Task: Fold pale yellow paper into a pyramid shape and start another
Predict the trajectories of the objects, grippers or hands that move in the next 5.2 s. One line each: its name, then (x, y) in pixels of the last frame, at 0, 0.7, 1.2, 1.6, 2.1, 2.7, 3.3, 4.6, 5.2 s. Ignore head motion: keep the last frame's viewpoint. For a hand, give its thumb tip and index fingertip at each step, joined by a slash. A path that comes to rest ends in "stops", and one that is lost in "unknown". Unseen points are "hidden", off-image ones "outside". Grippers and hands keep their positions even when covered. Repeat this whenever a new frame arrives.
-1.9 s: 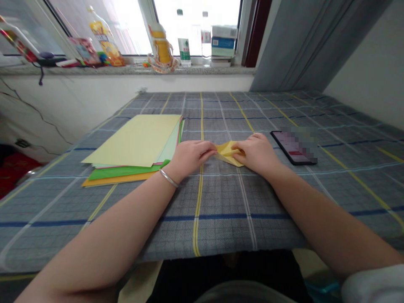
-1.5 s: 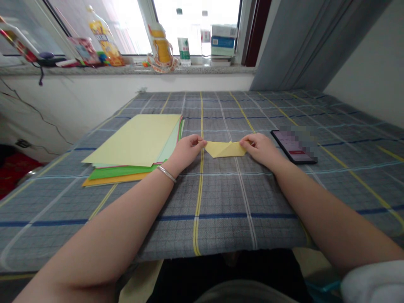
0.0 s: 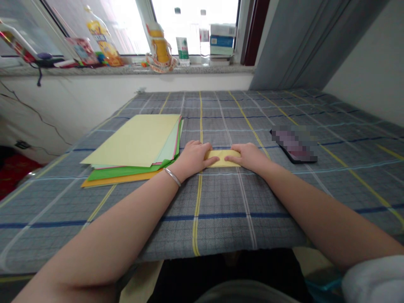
yellow origami paper pyramid: (222, 158) (223, 160) (223, 161) (222, 160) (222, 159) (222, 159) (216, 144) (223, 148) (221, 146)
left hand: (219, 159)/(210, 155) (216, 161)/(209, 157) (212, 158)/(202, 158) (207, 162)/(198, 155) (198, 158)/(194, 157) (192, 155)/(193, 157) (191, 153)/(192, 156) (213, 161)/(215, 158) (209, 151)/(210, 151)
right hand: (225, 157)/(232, 159) (225, 159)/(232, 157) (229, 155)/(236, 155) (234, 159)/(241, 156) (241, 159)/(247, 157) (250, 155)/(251, 157) (240, 141)/(237, 141) (239, 145)/(231, 147) (234, 153)/(227, 150)

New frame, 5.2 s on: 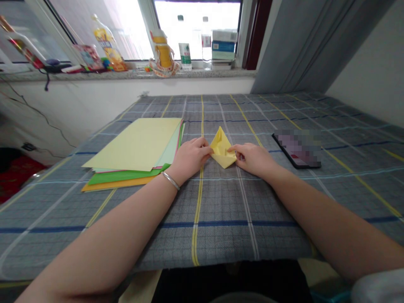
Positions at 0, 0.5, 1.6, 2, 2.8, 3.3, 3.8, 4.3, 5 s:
yellow origami paper pyramid: (222, 150) (224, 150) (219, 151) (219, 151) (215, 152) (215, 153) (215, 153) (218, 152) (259, 124)
left hand: (210, 155)/(211, 155) (212, 154)/(214, 156) (208, 161)/(211, 155) (207, 160)/(212, 156) (200, 148)/(209, 138) (197, 147)/(205, 138) (201, 148)/(207, 144) (203, 151)/(208, 131) (204, 153)/(210, 141)
right hand: (236, 157)/(229, 154) (234, 153)/(229, 153) (226, 164)/(226, 158) (224, 171)/(221, 157) (224, 168)/(228, 167) (224, 168)/(229, 167) (225, 168)/(228, 166) (232, 157)/(236, 158) (269, 131)/(271, 129)

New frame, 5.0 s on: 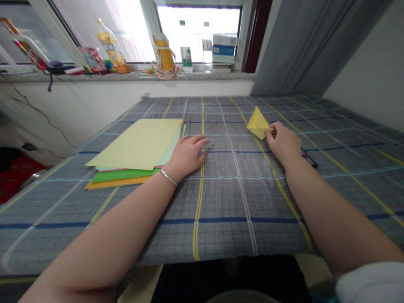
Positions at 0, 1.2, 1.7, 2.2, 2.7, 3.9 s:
pale yellow paper sheet: (141, 142) (141, 142) (141, 142) (142, 140) hidden (189, 151)
left hand: (204, 153)/(210, 141) (207, 156)/(211, 147) (171, 150)/(166, 147) (161, 163)/(157, 151) unknown
right hand: (267, 132)/(269, 130) (245, 141)/(248, 122) (232, 157)/(229, 144) (231, 158)/(228, 148) (231, 159)/(228, 148) (223, 168)/(222, 166)

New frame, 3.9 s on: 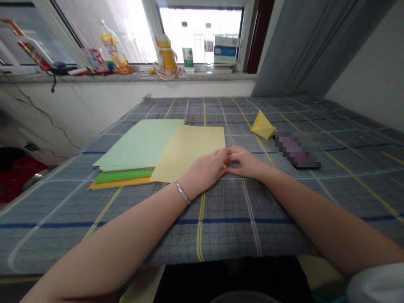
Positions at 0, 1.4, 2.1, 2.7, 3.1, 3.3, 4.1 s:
pale yellow paper sheet: (193, 151) (231, 142) (226, 157) stops
left hand: (226, 168)/(227, 158) (202, 151)/(201, 154) (201, 156)/(192, 159) (202, 156)/(198, 151) (202, 152)/(188, 134) (202, 149)/(190, 131) (200, 151)/(200, 130)
right hand: (225, 169)/(224, 167) (261, 154)/(257, 152) (248, 155)/(253, 162) (241, 152)/(251, 154) (241, 151)/(249, 152) (242, 150)/(249, 147) (249, 145)/(250, 131)

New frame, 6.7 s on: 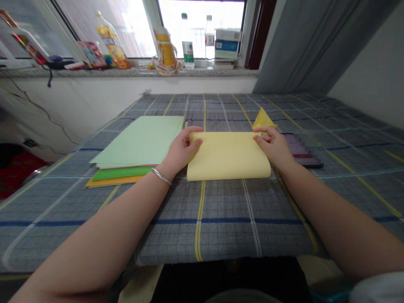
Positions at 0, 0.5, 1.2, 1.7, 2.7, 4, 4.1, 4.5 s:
left hand: (204, 142)/(203, 132) (200, 141)/(202, 136) (203, 147)/(206, 145) (202, 148)/(205, 146) (224, 162)/(216, 153) (233, 179)/(230, 153) stops
right hand: (252, 138)/(253, 133) (252, 138)/(252, 134) (249, 145)/(248, 143) (249, 145)/(247, 144) (249, 145)/(247, 143) (249, 145)/(247, 144) (249, 145)/(247, 143) (248, 156)/(240, 150)

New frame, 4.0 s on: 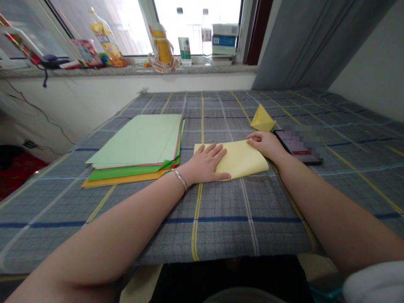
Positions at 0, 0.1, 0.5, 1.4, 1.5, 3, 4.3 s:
left hand: (231, 177)/(228, 151) (231, 179)/(227, 151) (231, 180)/(227, 151) (231, 181)/(226, 151) (232, 180)/(225, 151) (227, 180)/(225, 149) (198, 183)/(205, 152)
right hand: (248, 142)/(246, 141) (248, 142)/(246, 140) (247, 154)/(239, 147) (229, 179)/(231, 162) (230, 179)/(231, 162) (238, 180)/(239, 146) (259, 180)/(248, 148)

